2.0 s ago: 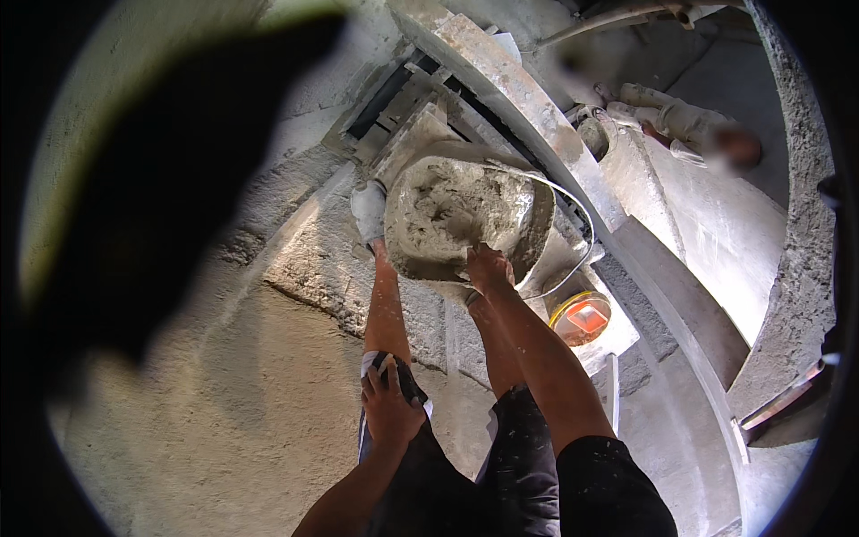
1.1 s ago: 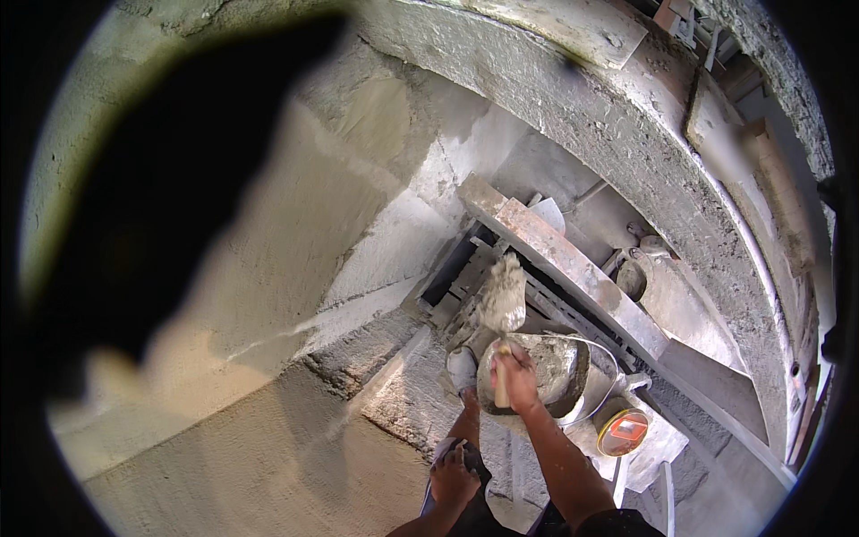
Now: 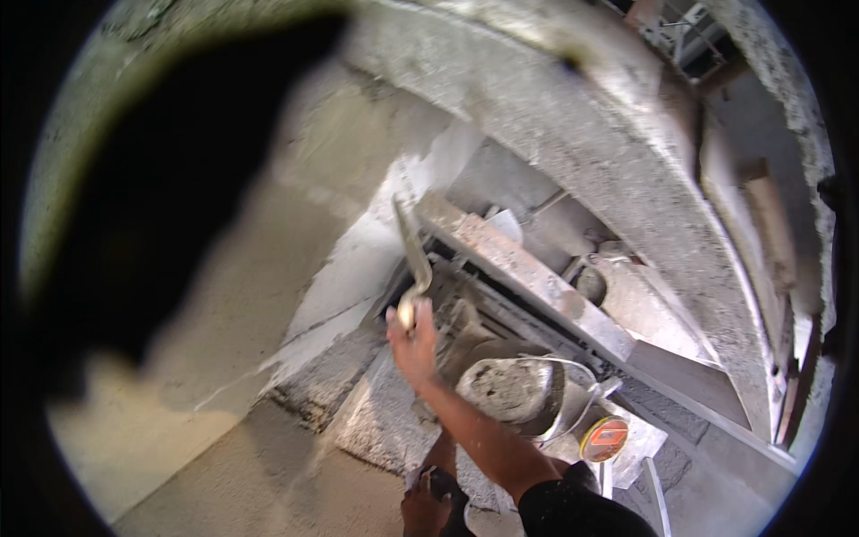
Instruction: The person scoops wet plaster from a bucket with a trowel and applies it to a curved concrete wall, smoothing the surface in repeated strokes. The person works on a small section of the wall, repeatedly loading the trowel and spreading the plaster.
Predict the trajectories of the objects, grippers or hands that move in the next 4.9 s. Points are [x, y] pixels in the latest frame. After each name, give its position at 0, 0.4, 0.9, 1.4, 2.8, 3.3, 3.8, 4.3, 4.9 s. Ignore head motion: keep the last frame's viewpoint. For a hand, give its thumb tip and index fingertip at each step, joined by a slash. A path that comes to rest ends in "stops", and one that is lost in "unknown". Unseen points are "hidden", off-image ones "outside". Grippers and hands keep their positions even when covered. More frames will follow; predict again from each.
trowel with pale wooden handle: [420, 275] [542, 405] [535, 380] [513, 391] [511, 417] [515, 417] [433, 257] [287, 233] [306, 168]
left hand: [450, 497]/[432, 470] [466, 505]/[449, 479] [474, 508]/[451, 488] [479, 512]/[459, 491] [478, 515]/[460, 494] [474, 501]/[453, 482] [462, 502]/[433, 479] [461, 496]/[434, 472] [453, 498]/[427, 473]
right hand: [392, 315]/[406, 312] [532, 423]/[540, 419] [533, 390]/[535, 381] [521, 408]/[521, 397] [509, 421]/[514, 422] [514, 431]/[510, 431] [388, 273]/[403, 266] [257, 264]/[276, 251] [322, 173]/[297, 193]

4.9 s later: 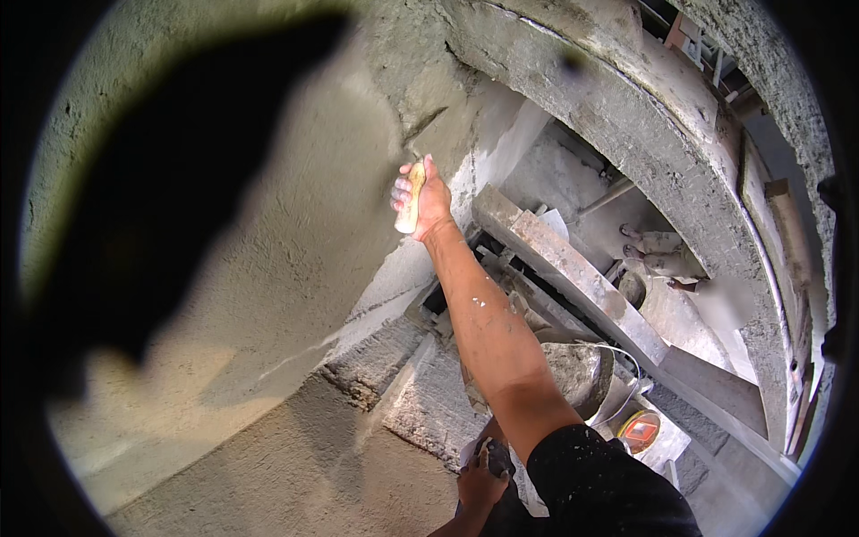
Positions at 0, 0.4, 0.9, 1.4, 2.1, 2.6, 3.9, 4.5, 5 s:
trowel with pale wooden handle: [415, 150] [386, 147] [433, 127] [376, 105] [437, 142] [460, 123] [401, 237] [600, 378] [556, 394]
left hand: [506, 474]/[483, 450] [508, 473]/[484, 449] [506, 473]/[484, 447] [507, 476]/[486, 450] [513, 478]/[489, 454] [512, 477]/[492, 452] [510, 478]/[488, 454] [521, 493]/[501, 468] [530, 494]/[510, 470]
right hand: [429, 156]/[404, 172] [387, 159]/[373, 185] [442, 130]/[420, 152] [375, 109]/[360, 141] [440, 150]/[441, 178] [463, 122]/[472, 142] [390, 212]/[393, 240] [589, 390]/[592, 387] [556, 407]/[561, 402]

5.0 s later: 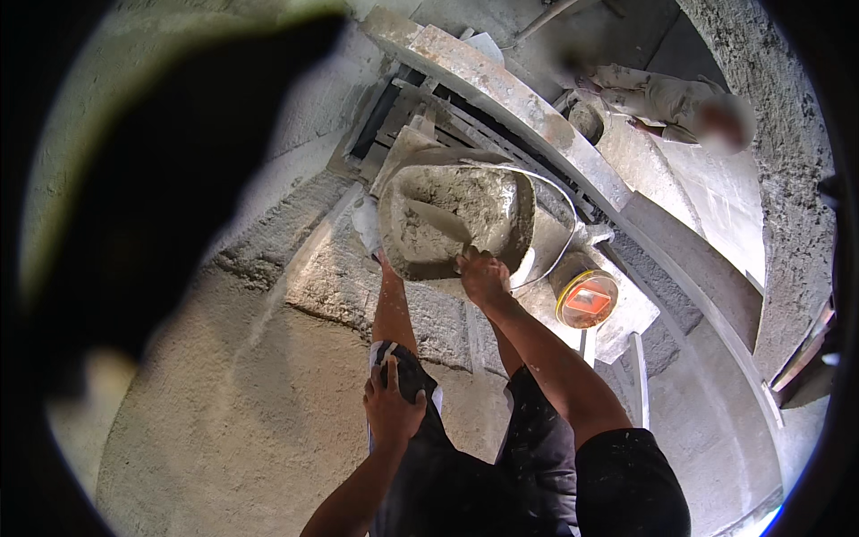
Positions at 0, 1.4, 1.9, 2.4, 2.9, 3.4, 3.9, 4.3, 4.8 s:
trowel with pale wooden handle: [460, 242] [459, 264] [212, 95] hidden [125, 55] hidden hidden hidden hidden
left hand: [421, 392]/[390, 358] [409, 383]/[375, 346] [370, 376]/[336, 350] [319, 432]/[301, 419] [165, 452]/[156, 414] unknown
right hand: [460, 260]/[469, 253] [452, 288]/[460, 287] [195, 184]/[212, 147] unknown

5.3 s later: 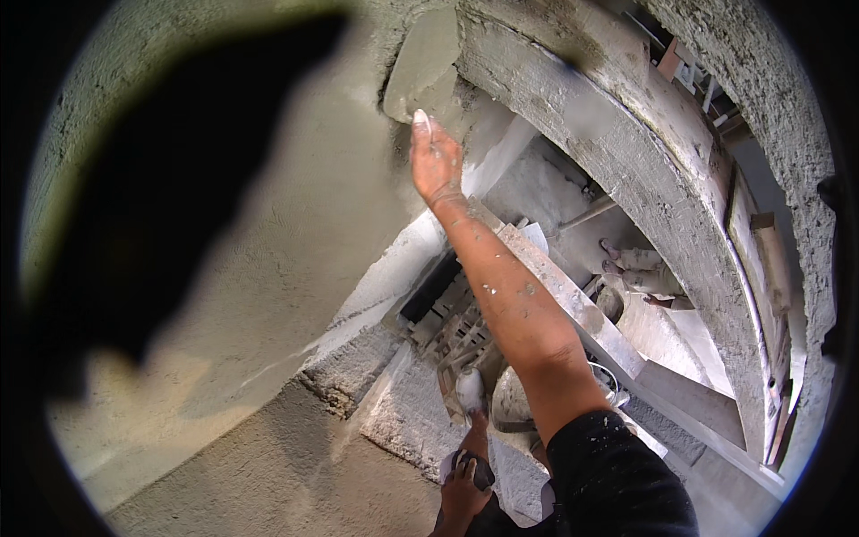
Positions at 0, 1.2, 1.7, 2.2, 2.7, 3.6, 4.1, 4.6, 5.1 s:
trowel with pale wooden handle: [416, 113] [542, 418] [564, 421] [558, 385] [544, 379] [544, 410] [552, 410] stops
wooden plastering float: [553, 21] [553, 21] [553, 21] [553, 21] [553, 21] [553, 21] [553, 21] [553, 21] [575, 27]
left hand: [490, 488]/[473, 458] [505, 512]/[492, 489] [506, 506]/[498, 489] [509, 506]/[497, 487] [511, 500]/[499, 483] [511, 498]/[499, 480] [501, 484]/[494, 471] [502, 479]/[491, 461] [505, 479]/[490, 461]
right hand: [419, 118]/[417, 123] [533, 436]/[538, 424] [554, 440]/[563, 427] [548, 403]/[552, 394] [545, 393]/[547, 380] [532, 432]/[538, 436] [554, 431]/[562, 423] [627, 101]/[660, 75] [607, 40]/[621, 54]

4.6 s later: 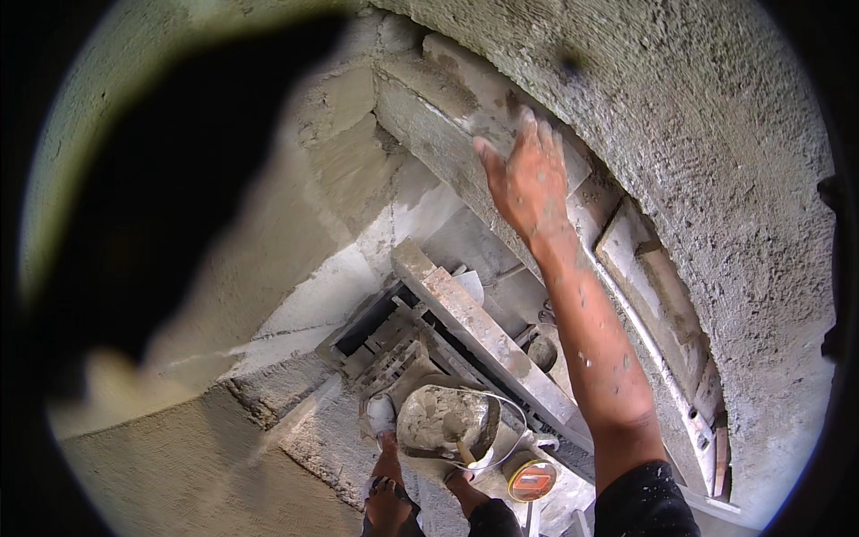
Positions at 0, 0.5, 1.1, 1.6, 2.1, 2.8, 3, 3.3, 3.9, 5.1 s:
wooden plastering float: [470, 86] [470, 81] [459, 205] [482, 332] [636, 432] [685, 456] [655, 505] [588, 528] [567, 504] [560, 499]
left hand: [404, 499]/[394, 481] [407, 499]/[393, 480] [408, 503]/[391, 481] [399, 502]/[388, 482] [399, 496]/[386, 478] [389, 498]/[381, 477] [389, 494]/[378, 485] [390, 494]/[373, 484] [367, 483]/[363, 458] [389, 501]/[377, 481]
right hand: [486, 141]/[526, 116] [496, 91]/[515, 103] [475, 217]/[508, 185] [443, 337]/[493, 284] [636, 467]/[663, 446] [687, 491]/[700, 485] [654, 528]/[661, 524] [593, 536]/[588, 536] [565, 512]/[565, 515] [427, 453]/[433, 452]

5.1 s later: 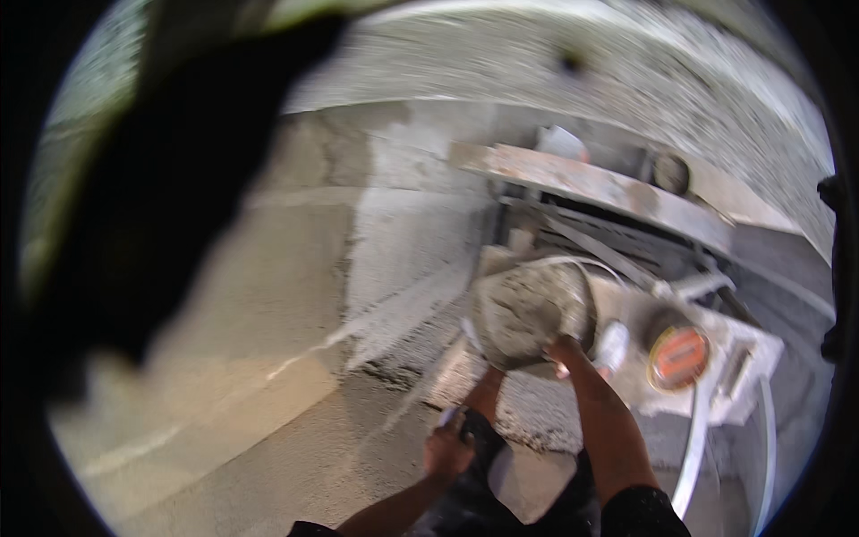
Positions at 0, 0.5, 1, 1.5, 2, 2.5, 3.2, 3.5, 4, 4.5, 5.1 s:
trowel with pale wooden handle: [552, 336] [579, 328] [571, 329] [582, 338] [551, 327] [580, 322] [529, 353] [375, 281] [206, 152] [221, 187] [194, 139]
left hand: [470, 435]/[458, 414] [477, 433]/[463, 412] [474, 437]/[459, 411] [471, 435]/[461, 417] [465, 438]/[456, 418] [465, 439]/[456, 418] [471, 432]/[461, 415] [470, 438]/[458, 417] [432, 487]/[418, 473] [432, 457]/[424, 441] [434, 476]/[432, 466]
right hand: [543, 358]/[554, 354] [577, 337]/[587, 336] [567, 344]/[574, 337] [580, 361]/[586, 358] [549, 344]/[557, 338] [572, 340]/[584, 337] [520, 369]/[525, 370] [365, 323]/[366, 312] [178, 199]/[187, 184] [200, 202]/[201, 210] [173, 152]/[174, 174]

